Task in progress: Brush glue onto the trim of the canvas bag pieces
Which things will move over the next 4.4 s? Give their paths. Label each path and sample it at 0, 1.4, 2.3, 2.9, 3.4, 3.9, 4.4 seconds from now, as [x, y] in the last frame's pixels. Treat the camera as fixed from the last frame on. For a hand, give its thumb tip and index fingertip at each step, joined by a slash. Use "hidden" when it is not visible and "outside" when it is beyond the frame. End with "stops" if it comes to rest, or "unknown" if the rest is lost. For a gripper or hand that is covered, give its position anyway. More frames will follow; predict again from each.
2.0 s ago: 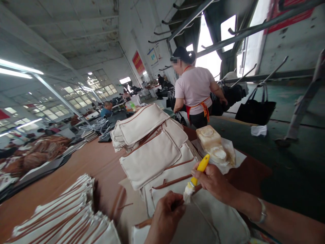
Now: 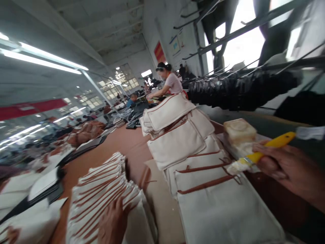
yellow glue brush: [260, 153] [320, 142] [317, 144] [319, 143] [322, 148] [324, 145] outside
cream canvas pouch with brown trim: [223, 213] [236, 202] [237, 200] [238, 198] [241, 197] [239, 200] [241, 201]
left hand: [128, 202]/[126, 200] [218, 193]/[214, 198] [221, 189]/[230, 179] [213, 181]/[213, 184] [216, 175]/[221, 179] [212, 189]/[220, 194] [216, 183]/[211, 175]
right hand: [256, 148]/[274, 164] [314, 136]/[318, 145] [314, 139]/[319, 148] [316, 138]/[320, 147] [321, 141]/[320, 148] [322, 139]/[324, 148] outside

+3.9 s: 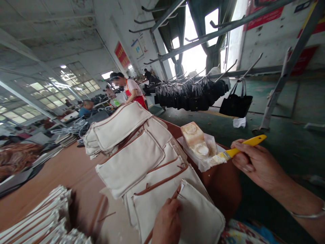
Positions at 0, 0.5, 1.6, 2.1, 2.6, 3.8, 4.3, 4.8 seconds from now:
yellow glue brush: [237, 149] [240, 149] [210, 143] [219, 155] [201, 170] [215, 161] [234, 151] [232, 153]
cream canvas pouch with brown trim: [192, 217] [194, 217] hidden [190, 209] [193, 216] hidden hidden [179, 221]
left hand: [172, 209]/[180, 211] [175, 200]/[172, 191] unknown
right hand: [235, 144]/[237, 151] [239, 144]/[242, 152] [208, 143]/[208, 146] [218, 161]/[213, 159] [196, 166]/[199, 171] [206, 156]/[210, 160] [236, 134]/[236, 144] [234, 143]/[237, 151]

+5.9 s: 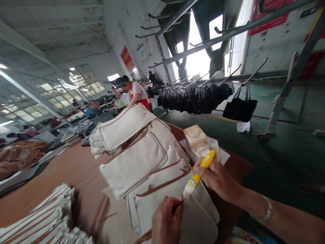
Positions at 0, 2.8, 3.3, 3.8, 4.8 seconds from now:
yellow glue brush: [200, 173] hidden hidden [205, 154] [239, 155]
cream canvas pouch with brown trim: [189, 222] outside outside hidden hidden
left hand: [181, 205]/[182, 210] outside outside [144, 203]/[146, 193] unknown

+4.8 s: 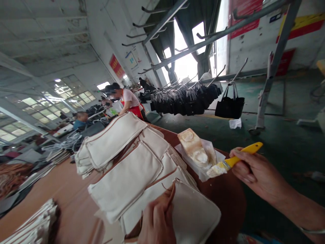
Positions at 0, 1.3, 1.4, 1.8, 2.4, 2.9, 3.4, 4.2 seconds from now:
yellow glue brush: [235, 159] [216, 159] [215, 158] [213, 165] [209, 169] [214, 168] [225, 162] [230, 151]
cream canvas pouch with brown trim: hidden [189, 208] [190, 210] [193, 212] [196, 218] [199, 226] [195, 228] outside
right hand: [236, 152]/[236, 159] [214, 163]/[210, 163] [214, 162]/[211, 163] [211, 162]/[212, 167] [207, 165]/[208, 170] [207, 162]/[211, 165] [225, 152]/[227, 159] [231, 140]/[232, 145]

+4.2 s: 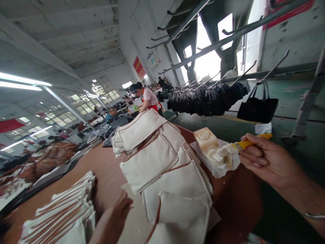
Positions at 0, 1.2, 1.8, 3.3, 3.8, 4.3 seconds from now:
yellow glue brush: [243, 145] [206, 163] [201, 166] hidden hidden [219, 165]
cream canvas pouch with brown trim: [180, 220] [194, 211] [197, 212] [192, 226] outside [72, 236]
cream canvas pouch with brown trim: [173, 184] [173, 184] [173, 184] [173, 184] [173, 184] [164, 197]
left hand: [143, 203]/[144, 204] [186, 192]/[188, 188] [191, 196]/[192, 195] [182, 216]/[180, 222] outside [151, 189]/[152, 183]
right hand: [245, 136]/[245, 140] [202, 156]/[205, 162] [198, 159]/[201, 164] unknown

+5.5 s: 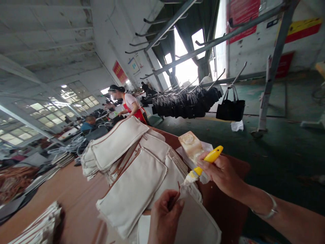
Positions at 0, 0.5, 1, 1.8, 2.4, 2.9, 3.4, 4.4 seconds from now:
yellow glue brush: [203, 165] [212, 161] [220, 170] [201, 206] [212, 212] hidden hidden [185, 186]
cream canvas pouch with brown trim: [190, 224] [191, 229] outside outside outside [183, 174] outside outside
left hand: [185, 200]/[182, 200] [183, 219]/[181, 225] outside outside/[182, 243] [182, 236]/outside [139, 203]/[144, 196] outside [177, 221]/[178, 224]
right hand: [199, 162]/[200, 168] [207, 157]/[208, 164] [214, 168]/[214, 173] [196, 205]/[201, 213] [205, 203]/[210, 211] unknown

